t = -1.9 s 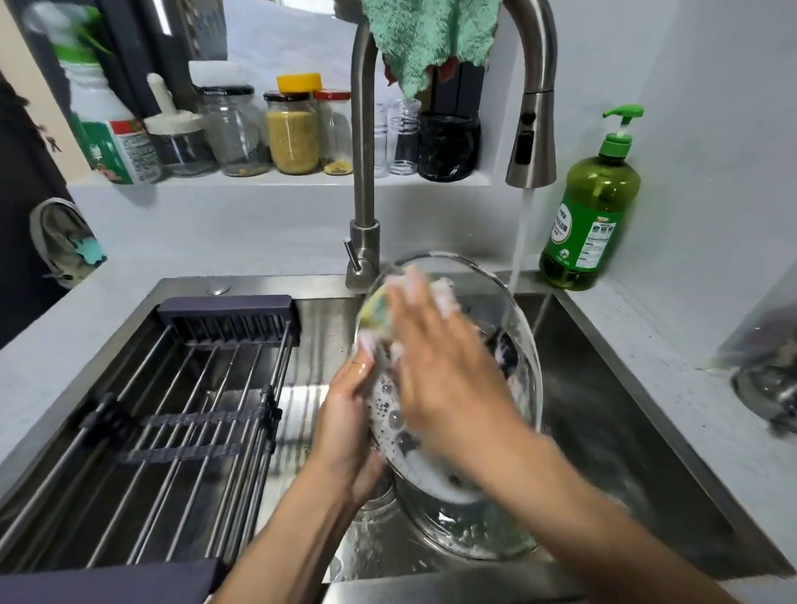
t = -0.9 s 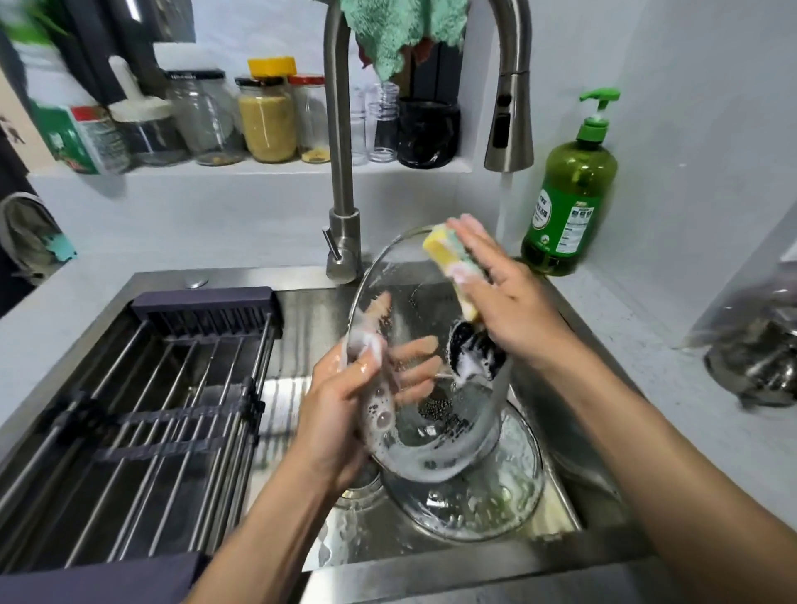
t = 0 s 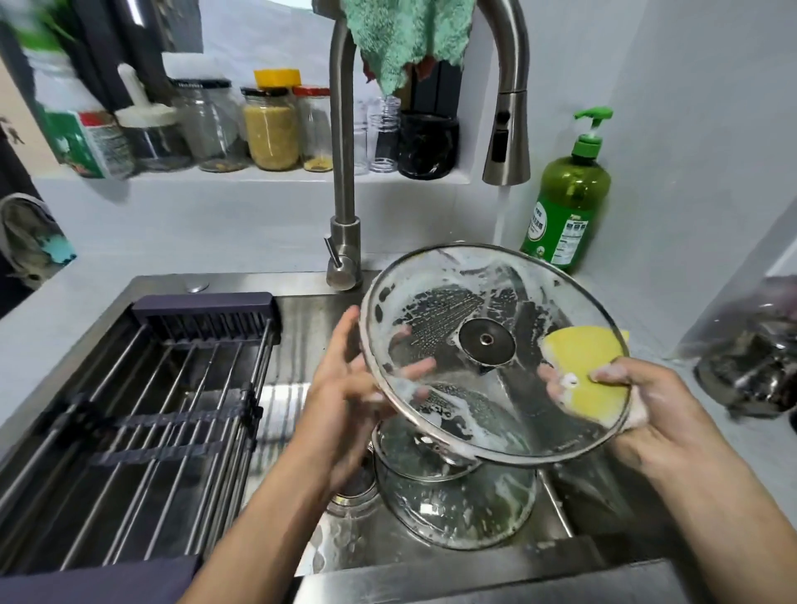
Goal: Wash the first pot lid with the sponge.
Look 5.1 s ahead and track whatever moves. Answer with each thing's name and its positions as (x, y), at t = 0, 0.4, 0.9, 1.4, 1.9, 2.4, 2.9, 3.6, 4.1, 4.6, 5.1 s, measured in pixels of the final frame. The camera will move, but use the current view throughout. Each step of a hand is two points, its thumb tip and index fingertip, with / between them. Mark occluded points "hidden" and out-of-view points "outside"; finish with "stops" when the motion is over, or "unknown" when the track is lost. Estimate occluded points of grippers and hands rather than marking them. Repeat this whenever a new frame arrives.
large glass pot lid: (493, 354) (448, 403) (426, 411) (428, 406) (438, 414) (428, 410) (423, 401) (415, 389) (396, 385) (402, 398) (415, 394)
yellow and green sponge: (588, 371) (537, 383) (403, 395) (385, 347) (366, 330) (390, 326) (329, 339) (417, 359) (397, 382) (383, 399) (329, 356)
left hand: (380, 384)/(374, 303) (343, 374)/(362, 325) (356, 416)/(391, 392) (333, 355)/(361, 343) (336, 360)/(369, 349) (327, 353)/(360, 342) (321, 353)/(355, 350) (308, 352)/(341, 338) (296, 350)/(331, 337) (311, 360)/(342, 350) (315, 361)/(346, 353)
right hand: (585, 388)/(552, 363) (514, 378)/(510, 373) (420, 410)/(390, 367) (374, 381)/(372, 318) (380, 360)/(380, 294) (394, 371)/(370, 310) (348, 355)/(339, 293) (415, 412)/(377, 359) (426, 421)/(392, 360) (396, 424)/(374, 352) (351, 389)/(327, 319)

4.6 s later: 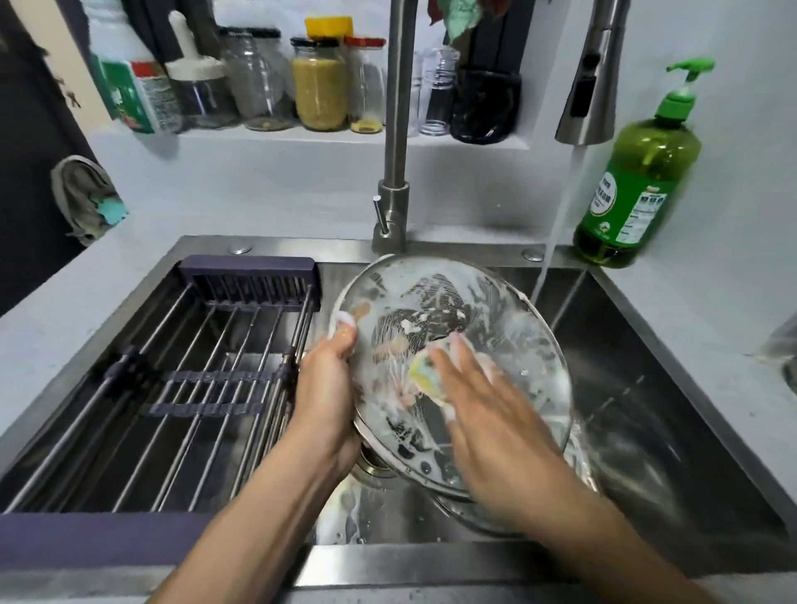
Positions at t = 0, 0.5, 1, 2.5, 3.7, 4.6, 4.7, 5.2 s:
large glass pot lid: (451, 374) (465, 369) (458, 374) (439, 359) (452, 338) (454, 355) (457, 376) (456, 427)
yellow and green sponge: (431, 372) (378, 323) (378, 327) (539, 318) (558, 237) (561, 246) (562, 248) (547, 322)
left hand: (357, 326)/(388, 319) (362, 327)/(394, 322) (366, 327)/(392, 318) (339, 317)/(370, 296) (346, 269)/(364, 261) (352, 270)/(371, 260) (370, 260)/(389, 249) (360, 324)/(377, 314)
right hand: (443, 400)/(425, 322) (398, 359)/(379, 283) (397, 365)/(392, 278) (545, 347)/(548, 330) (552, 258)/(552, 220) (557, 263)/(569, 236) (553, 260)/(563, 233) (532, 331)/(533, 311)

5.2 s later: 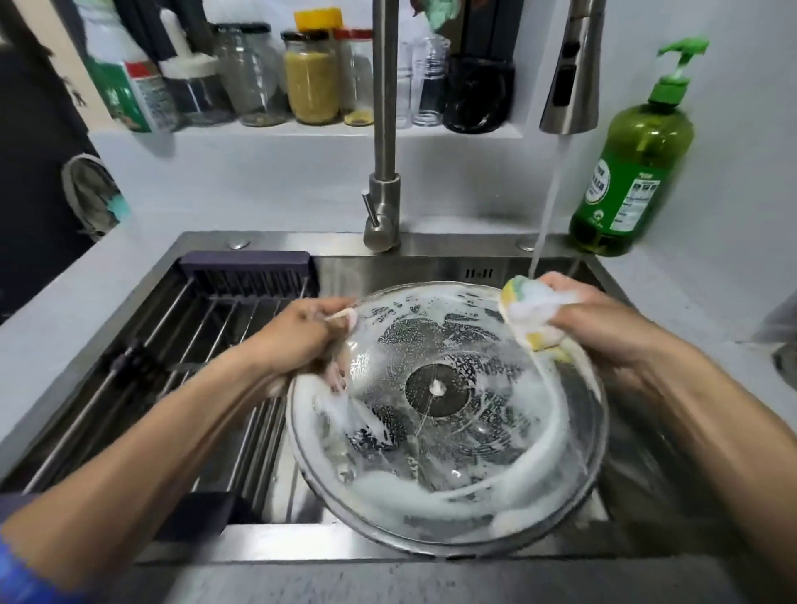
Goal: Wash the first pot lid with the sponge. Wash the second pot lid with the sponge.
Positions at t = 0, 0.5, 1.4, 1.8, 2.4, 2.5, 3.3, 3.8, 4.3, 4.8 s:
large glass pot lid: (446, 415) (447, 359) (409, 367) (385, 357) (227, 348) (216, 351) (188, 352) stops
small glass pot lid: hidden hidden hidden hidden (444, 417) (444, 417) (444, 417) (475, 404) (486, 354) (486, 338)
yellow and green sponge: (530, 313) (527, 281) (372, 353) (330, 304) (356, 328) (369, 343) (485, 354) (517, 356) (573, 357) (545, 344)
left hand: (350, 317)/(367, 307) (364, 363)/(379, 336) (292, 344)/(316, 330) (249, 338)/(276, 318) (115, 381)/(122, 370) (103, 386)/(115, 375) (238, 335)/(217, 290) (487, 381)/(467, 364) (479, 310)/(465, 315) (459, 291)/(438, 299)
right hand: (516, 321)/(517, 301) (517, 291)/(525, 273) (389, 377)/(376, 302) (328, 347)/(320, 256) (354, 369)/(330, 305) (368, 383)/(344, 328) (473, 360)/(463, 351) (510, 367)/(510, 355) (562, 330)/(554, 329) (528, 325)/(511, 312)

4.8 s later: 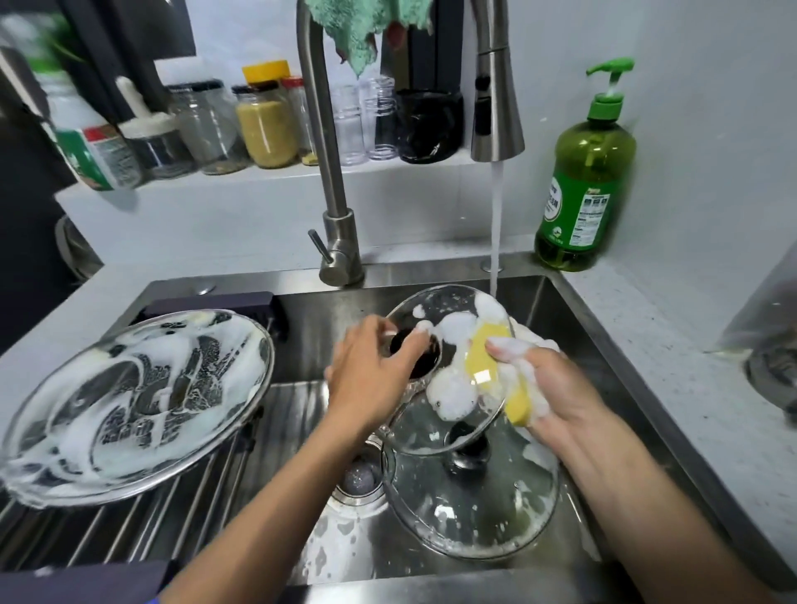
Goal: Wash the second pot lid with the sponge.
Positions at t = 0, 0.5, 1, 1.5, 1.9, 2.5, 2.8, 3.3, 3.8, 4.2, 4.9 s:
small glass pot lid: (442, 369) (421, 399) (403, 387) (394, 386) (386, 381) (368, 345) (359, 342) (374, 351) (398, 400) (396, 387) (391, 373)
yellow and green sponge: (501, 371) (467, 325) (419, 304) (371, 326) (370, 326) (366, 380) (385, 387) (445, 337) (390, 330) (421, 314) (347, 331)
left hand: (406, 324)/(392, 332) (369, 344)/(400, 333) (358, 342)/(390, 336) (350, 340)/(379, 337) (349, 339)/(372, 337) (300, 324)/(352, 329) (292, 332)/(335, 332) (306, 334)/(331, 318) (376, 355)/(393, 342) (371, 357)/(387, 342) (353, 344)/(367, 341)
right hand: (479, 354)/(468, 339) (446, 334)/(445, 300) (392, 344)/(385, 278) (375, 357)/(366, 283) (369, 353)/(362, 296) (384, 402)/(355, 380) (399, 382)/(391, 371) (437, 345)/(427, 291) (411, 345)/(394, 291) (409, 354)/(386, 290) (368, 359)/(344, 312)

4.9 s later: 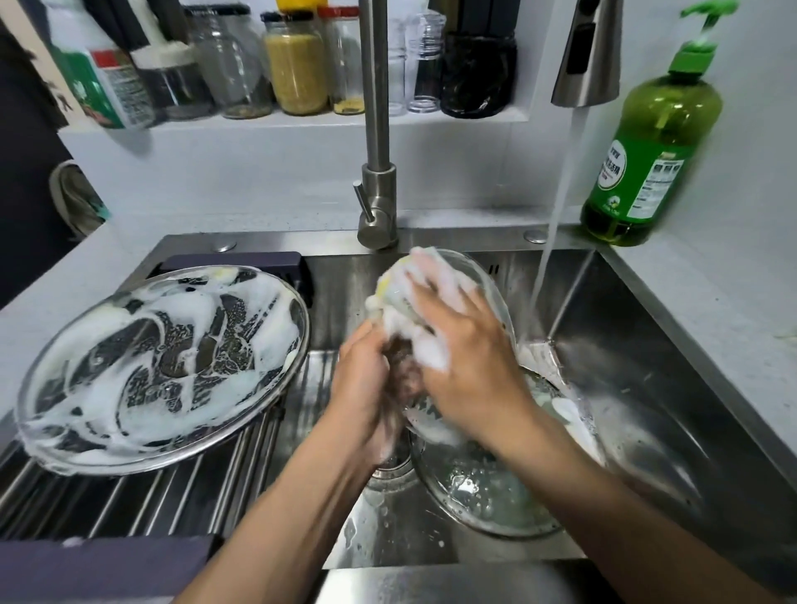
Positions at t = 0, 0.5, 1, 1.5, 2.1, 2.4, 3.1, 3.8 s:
small glass pot lid: (448, 342) (409, 308) (471, 341) (466, 335) (476, 362) (477, 365) (469, 369) (419, 321)
yellow and green sponge: (401, 294) (494, 315) (532, 324) (528, 317) (487, 304) (457, 327) (466, 304) (429, 335)
left hand: (409, 309)/(424, 306) (351, 302)/(368, 275) (485, 408)/(527, 373) (402, 351)/(399, 301) (426, 351)/(437, 336) (411, 331)/(422, 323) (412, 322)/(424, 323) (358, 314)/(368, 312)
right hand: (423, 326)/(399, 272) (474, 336)/(479, 318) (534, 307)/(509, 303) (534, 334)/(514, 282) (457, 367)/(448, 283) (449, 368)/(446, 277) (466, 354)/(455, 267) (471, 375)/(432, 305)

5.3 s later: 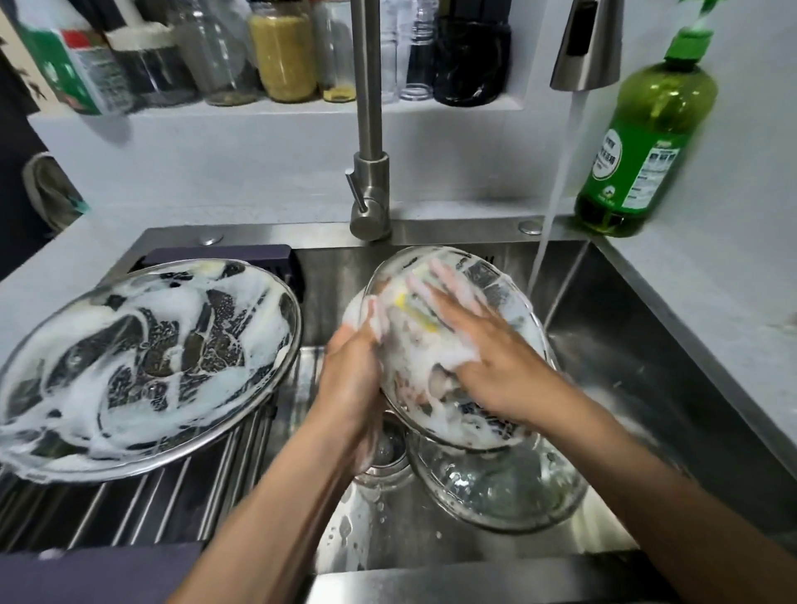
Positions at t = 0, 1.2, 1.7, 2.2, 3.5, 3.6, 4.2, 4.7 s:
small glass pot lid: (458, 349) (450, 258) (446, 267) (427, 285) (423, 302) (424, 299) (438, 305) (428, 315)
yellow and green sponge: (417, 309) (528, 284) (514, 286) (502, 309) (497, 306) (513, 306) (517, 297) (509, 289)
left hand: (394, 298)/(417, 301) (404, 314)/(389, 272) (411, 328)/(392, 284) (370, 298)/(362, 267) (405, 354)/(389, 323) (383, 331)/(371, 300) (378, 329)/(374, 290) (405, 361)/(389, 332)
right hand: (463, 361)/(430, 264) (504, 301)/(482, 289) (514, 291)/(488, 273) (493, 305)/(472, 289) (484, 306)/(467, 297) (501, 295)/(482, 281) (507, 295)/(486, 271) (495, 295)/(486, 288)

